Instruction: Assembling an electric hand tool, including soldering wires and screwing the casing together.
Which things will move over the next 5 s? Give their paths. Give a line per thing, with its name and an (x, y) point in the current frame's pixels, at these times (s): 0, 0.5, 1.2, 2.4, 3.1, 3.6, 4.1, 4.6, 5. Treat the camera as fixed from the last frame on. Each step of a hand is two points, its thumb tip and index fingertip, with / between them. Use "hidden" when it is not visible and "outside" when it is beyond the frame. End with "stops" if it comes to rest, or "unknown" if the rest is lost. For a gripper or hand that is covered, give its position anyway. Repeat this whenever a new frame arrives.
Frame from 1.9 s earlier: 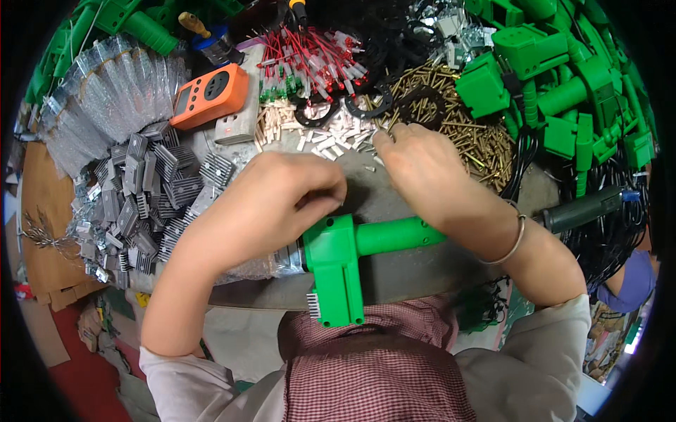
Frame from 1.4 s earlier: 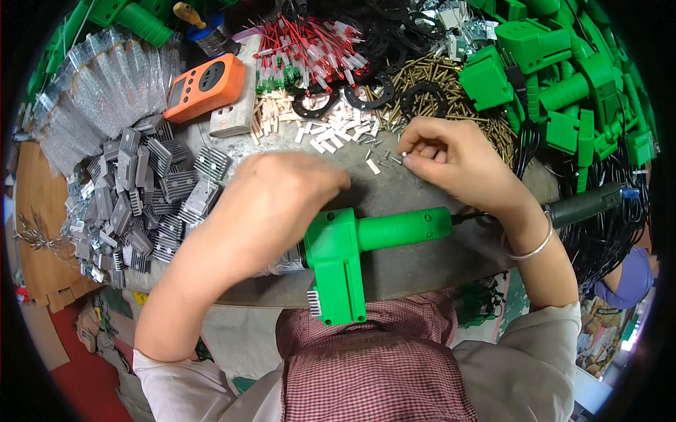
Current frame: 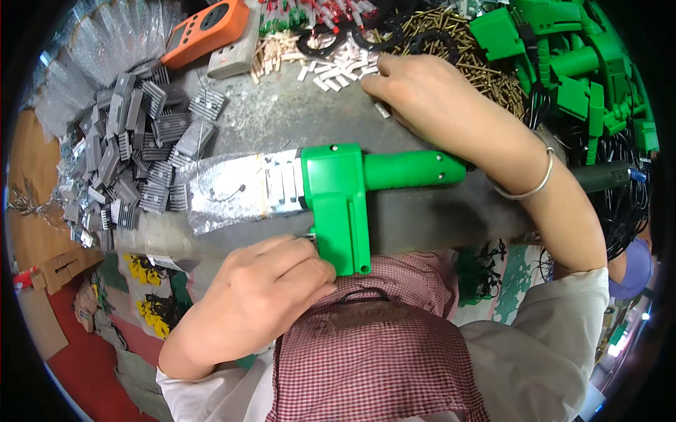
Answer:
green pipe welding tool with wrapped heating plate: (336, 190) (336, 189) (332, 190) (372, 202) (372, 202) (382, 217) (380, 205) (375, 216) (356, 189)
dark electric screwdriver: (602, 176) (602, 176) (602, 176) (602, 176) (602, 176) (602, 176) (602, 176) (609, 209) (620, 195)
long brass screw: hidden hidden hidden (417, 227) (398, 202) (382, 192) hidden hidden hidden
long brass screw: hidden hidden hidden (409, 183) (317, 150) hidden hidden hidden hidden
left hand: (326, 292)/(325, 280) (329, 284)/(319, 264) (298, 250)/(301, 231) (375, 220)/(419, 199) (281, 162)/(296, 143) (361, 154)/(406, 135) (356, 139)/(359, 136) (362, 195)/(372, 161) (403, 200)/(409, 177)
right hand: (389, 96)/(375, 87) (384, 282)/(378, 268) (430, 105)/(417, 93) (442, 179)/(396, 172) (398, 211)/(398, 186) (395, 200)/(395, 188) (391, 224)/(400, 181) (583, 187)/(597, 186) unknown

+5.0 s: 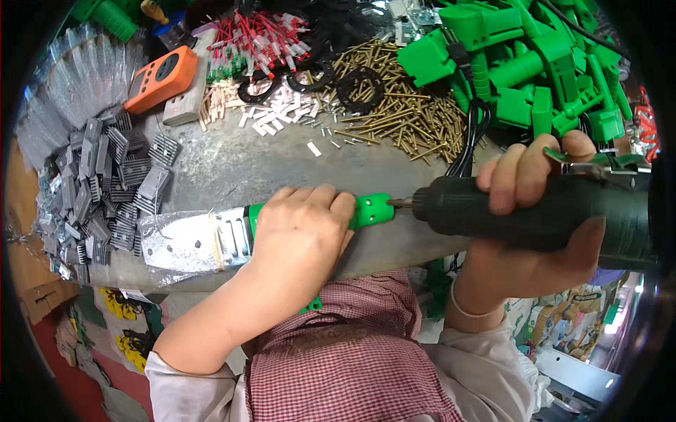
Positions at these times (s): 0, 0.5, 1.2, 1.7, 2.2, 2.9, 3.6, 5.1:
green pipe welding tool with wrapped heating plate: (290, 227) (280, 237) (279, 235) (283, 233) (296, 225) (279, 208) (266, 211) (290, 204)
dark electric screwdriver: (539, 211) (387, 196) (386, 237) (397, 238) (120, 229) (265, 375) (248, 370) (258, 356)
left hand: (341, 231)/(343, 210) (356, 246)/(354, 211) (352, 241)/(350, 213) (352, 241)/(351, 211) (314, 293)/(326, 260) (314, 268)/(326, 226) (309, 258)/(306, 244) (325, 251)/(329, 238)
right hand: (612, 233)/(565, 114) (511, 337)/(475, 172) (508, 271)/(496, 212) (507, 282)/(498, 237) (175, 398)/(217, 122) outside/(342, 368) outside (336, 414)/(331, 395)

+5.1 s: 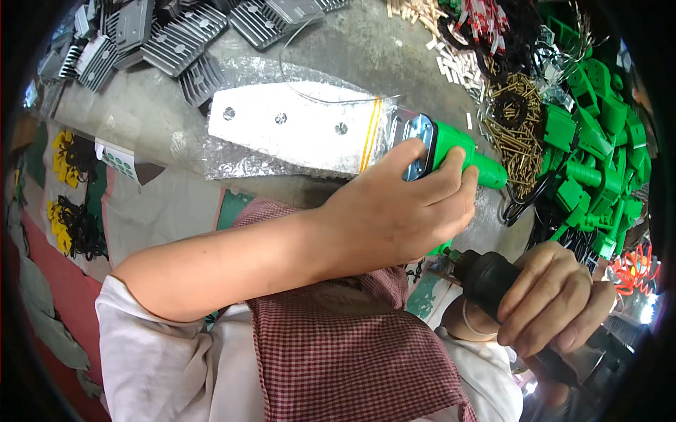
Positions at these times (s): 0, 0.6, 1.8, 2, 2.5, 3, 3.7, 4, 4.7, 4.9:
green pipe welding tool with wrapped heating plate: (448, 153) (442, 213) (428, 211) (429, 213) (427, 211) (429, 211) (420, 208) (415, 210) (435, 209) (438, 213)
dark electric screwdriver: (533, 316) (579, 252) (522, 211) (524, 214) (528, 237) (513, 235) (515, 238) (507, 237) (512, 234) (516, 230)
left hand: (439, 214)/(454, 205) (404, 271)/(431, 195) (390, 245)/(398, 169) (389, 244)/(400, 172) (380, 230)/(403, 160) (384, 233)/(400, 158) (386, 237)/(395, 160) (384, 235)/(394, 159) (387, 230)/(414, 156) (393, 226)/(421, 160)
right hand: (563, 353)/(564, 339) (624, 292)/(630, 240) (572, 216)/(560, 196) (573, 213)/(560, 194) (575, 246)/(568, 220) (559, 240)/(550, 217) (564, 247)/(557, 224) (557, 245)/(549, 224) stops

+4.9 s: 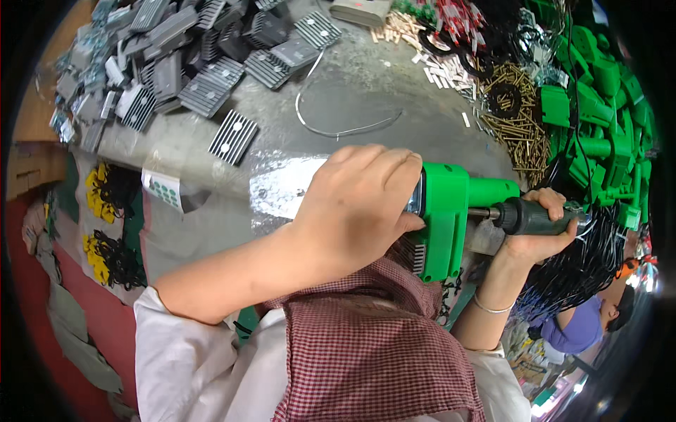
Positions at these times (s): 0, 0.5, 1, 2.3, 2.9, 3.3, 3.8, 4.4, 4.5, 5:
green pipe welding tool with wrapped heating plate: (444, 206) (424, 215) (424, 258) (434, 215) (445, 237) (428, 176) (355, 156) (441, 189) (449, 189) (449, 189)
dark electric screwdriver: (536, 217) (584, 218) (586, 214) (573, 233) stops
sheet of round green stickers: (163, 190) (163, 190) (163, 190) (163, 190) (163, 190) (163, 190) (163, 190) (163, 190) (163, 190) (176, 203)
left hand: (407, 224)/(419, 161) (357, 220)/(383, 155) (403, 209)/(415, 172) (372, 193)/(399, 141) (393, 193)/(409, 156) (328, 178)/(354, 137) (302, 181)/(338, 140) (282, 205)/(287, 182) (206, 210)/(191, 196) (175, 211)/(176, 188)
right hand: (575, 221)/(564, 203) (607, 199)/(592, 188) (574, 216)/(587, 221) (516, 113)/(511, 68) (584, 178)/(578, 158) outside (372, 408)/(383, 401) (493, 214)/(492, 211) (504, 240)/(502, 238) (215, 231)/(209, 217)

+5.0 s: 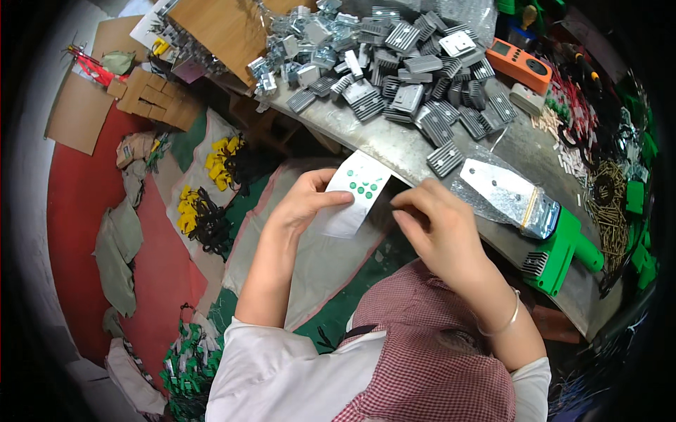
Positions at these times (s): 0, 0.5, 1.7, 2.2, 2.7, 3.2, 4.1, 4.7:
green pipe welding tool with wrapped heating plate: (560, 241) (560, 241) (558, 238) (597, 261) (593, 94) (286, 239) (335, 262) hidden
dark electric screwdriver: (629, 315) (629, 315) (629, 315) (629, 315) (629, 315) (602, 335) (544, 364) (577, 380)
sheet of round green stickers: (357, 190) (357, 176) (374, 180) stops
left hand: (350, 196)/(354, 181) (359, 197)/(351, 189) (500, 207)/(516, 184) (594, 226)/(624, 208) unknown
right hand: (402, 219)/(403, 207) (369, 191)/(373, 183) (577, 293)/(581, 287) (597, 285)/(608, 281) (600, 278)/(614, 269) (610, 287)/(615, 276) (607, 311)/(608, 304) (608, 334)/(601, 337)

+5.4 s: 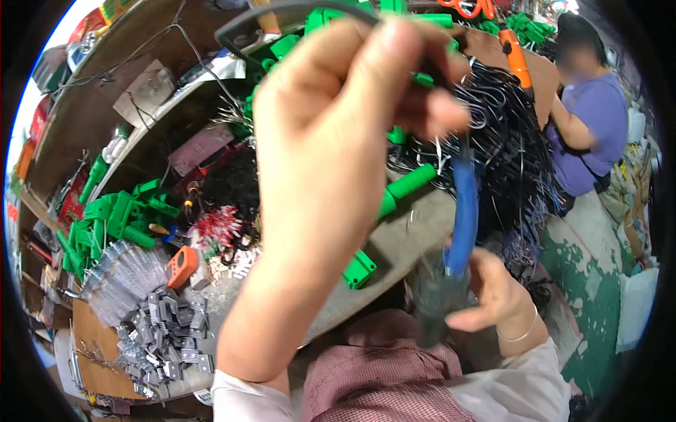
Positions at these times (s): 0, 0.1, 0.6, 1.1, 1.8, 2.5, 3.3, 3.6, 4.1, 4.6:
dark electric screwdriver: (438, 295) (442, 243) (449, 154) (484, 160) (484, 160) (450, 157) (456, 139) stops
green plastic casing half: (359, 266) (359, 266) (331, 246) (234, 200) (244, 177) stops
green plastic casing half: (393, 193) (393, 193) (393, 193) (393, 193) (369, 199) (360, 210) stops
bubble-wrapped heating plate: hidden hidden hidden hidden hidden hidden hidden hidden (114, 261) (169, 284)
left hand: (405, 24)/(439, 37) (421, 15)/(413, 7) (357, 294)/(358, 259) (253, 218)/(231, 193) (357, 236)/(356, 209) (361, 268)/(364, 240) (153, 290)/(143, 286) (139, 273)/(125, 277) (130, 260)/(118, 266) (180, 302)/(172, 302)
right hand: (446, 330)/(427, 256) (446, 263)/(447, 189) (450, 150)/(474, 120) (413, 204)/(405, 184) (399, 214)/(397, 202) (438, 170)/(475, 135) (484, 163)/(497, 141) (470, 178)/(470, 154) (278, 242)/(286, 233) (297, 227)/(300, 223)

